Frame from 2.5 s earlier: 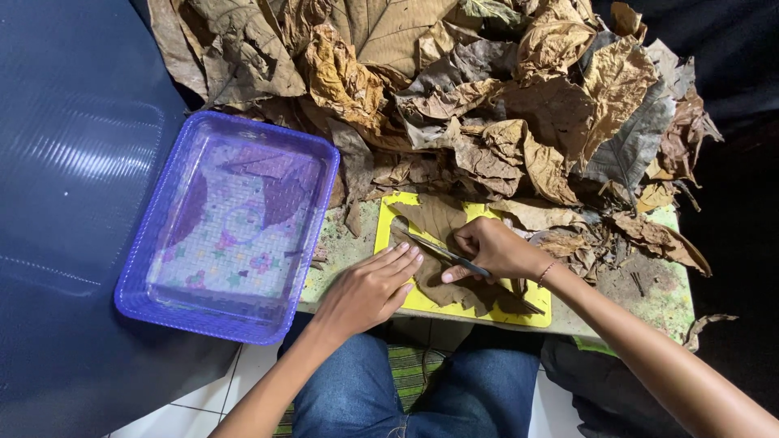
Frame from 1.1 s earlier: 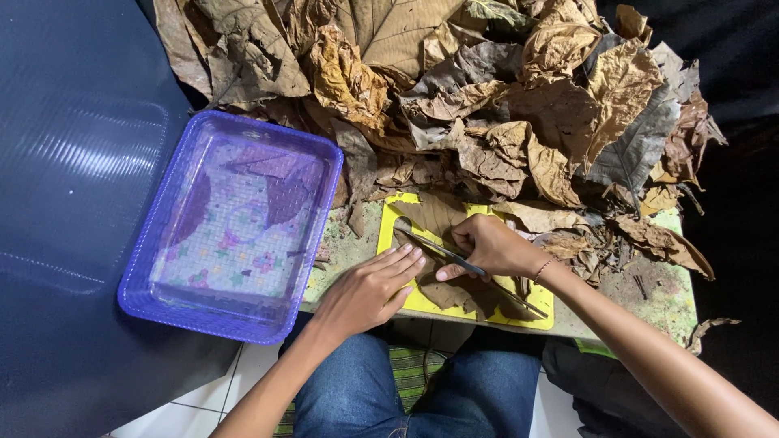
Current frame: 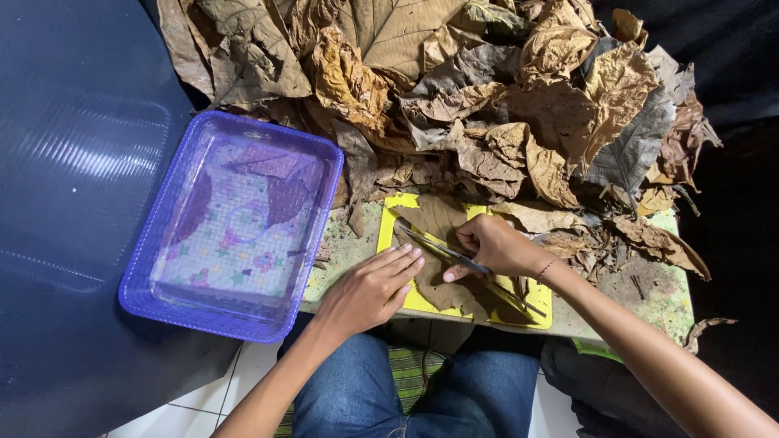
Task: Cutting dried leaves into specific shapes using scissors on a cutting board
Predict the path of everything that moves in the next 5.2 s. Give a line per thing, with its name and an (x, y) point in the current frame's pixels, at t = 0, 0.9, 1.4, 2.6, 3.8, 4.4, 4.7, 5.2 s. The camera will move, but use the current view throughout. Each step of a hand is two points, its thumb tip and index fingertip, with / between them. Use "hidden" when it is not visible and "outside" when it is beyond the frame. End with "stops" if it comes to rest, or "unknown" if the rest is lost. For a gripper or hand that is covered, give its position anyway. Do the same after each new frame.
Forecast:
black-handled metal scissors: (455, 257) (460, 261) (461, 263) (461, 262) (562, 244) (551, 245) (550, 244) (561, 252)
right hand: (450, 278)/(480, 253) (462, 283)/(482, 262) (468, 288)/(485, 269) (480, 276)/(482, 267) (582, 275)/(577, 249) (575, 268)/(566, 251) (571, 269)/(567, 251) (522, 290)/(524, 284)

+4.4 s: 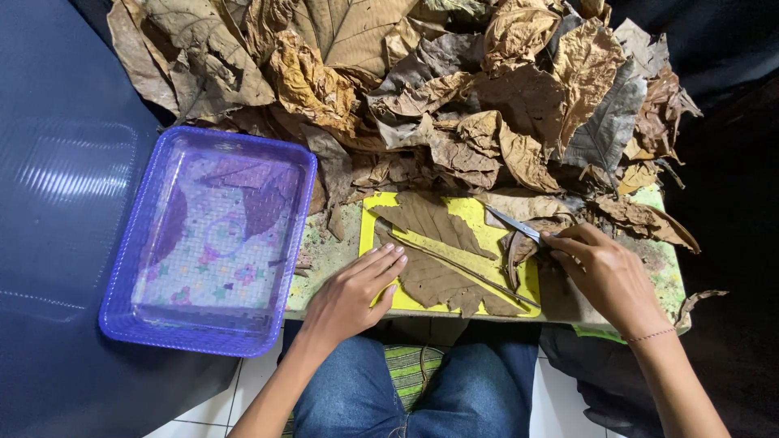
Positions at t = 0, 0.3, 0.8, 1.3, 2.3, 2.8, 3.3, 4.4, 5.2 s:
thin leaf midrib stem: (466, 270) (466, 270) (466, 270) (465, 268) (671, 292) (641, 276) (641, 274) stops
right hand: (556, 255)/(547, 238) (552, 256)/(548, 239) (504, 282)/(505, 276) (485, 284)/(491, 282) (656, 271)/(655, 274) (628, 261)/(637, 268) (626, 262)/(634, 262) (542, 284)/(552, 277) (480, 283)/(486, 282)

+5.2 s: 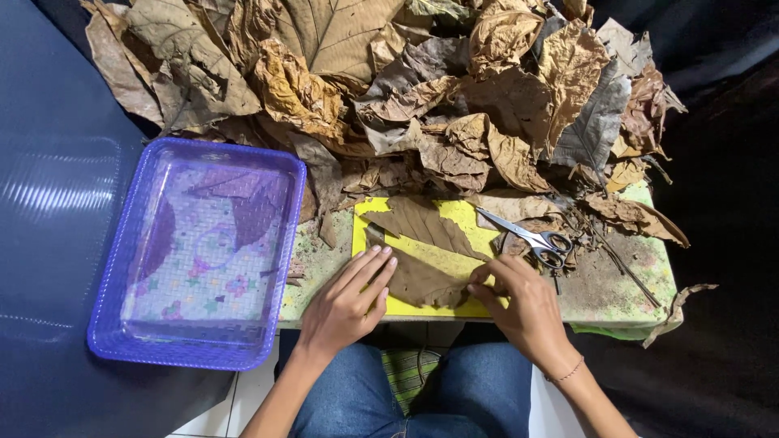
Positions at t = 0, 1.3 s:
brown dried leaf half: (425, 281) (422, 235)
brown dried leaf half: (421, 224) (407, 203)
left hand: (382, 287)/(396, 260) (385, 234)/(392, 224)
right hand: (471, 287)/(477, 285) (461, 248)/(464, 231)

